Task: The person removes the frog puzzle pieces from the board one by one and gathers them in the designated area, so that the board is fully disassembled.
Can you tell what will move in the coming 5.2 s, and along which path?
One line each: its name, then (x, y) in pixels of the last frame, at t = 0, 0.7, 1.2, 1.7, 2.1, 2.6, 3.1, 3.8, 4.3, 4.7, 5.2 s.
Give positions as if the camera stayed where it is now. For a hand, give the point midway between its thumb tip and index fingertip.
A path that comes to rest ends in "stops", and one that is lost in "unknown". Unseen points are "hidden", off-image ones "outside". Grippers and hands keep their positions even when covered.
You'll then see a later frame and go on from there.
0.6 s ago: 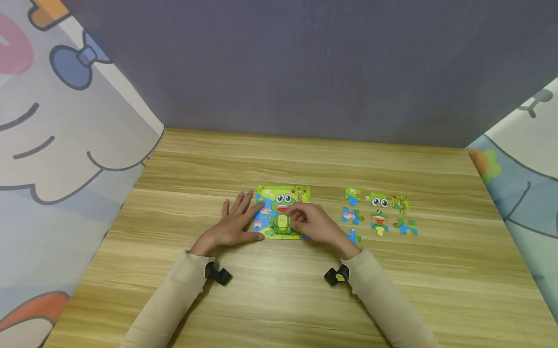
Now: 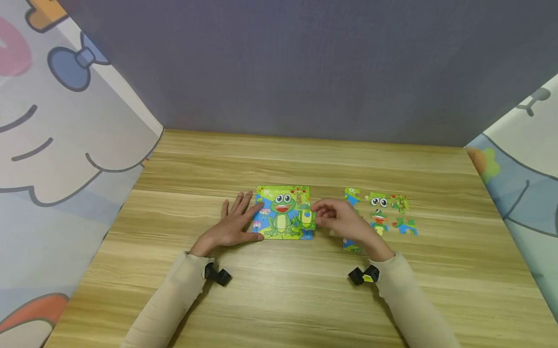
green frog belly puzzle piece: (305, 219) (344, 222) (371, 231) (382, 242) (380, 247) stops
right hand: (314, 218) (356, 221) (384, 231) (399, 244) (396, 248) (392, 249) (392, 241) (330, 215) (298, 221) (296, 227) (295, 230)

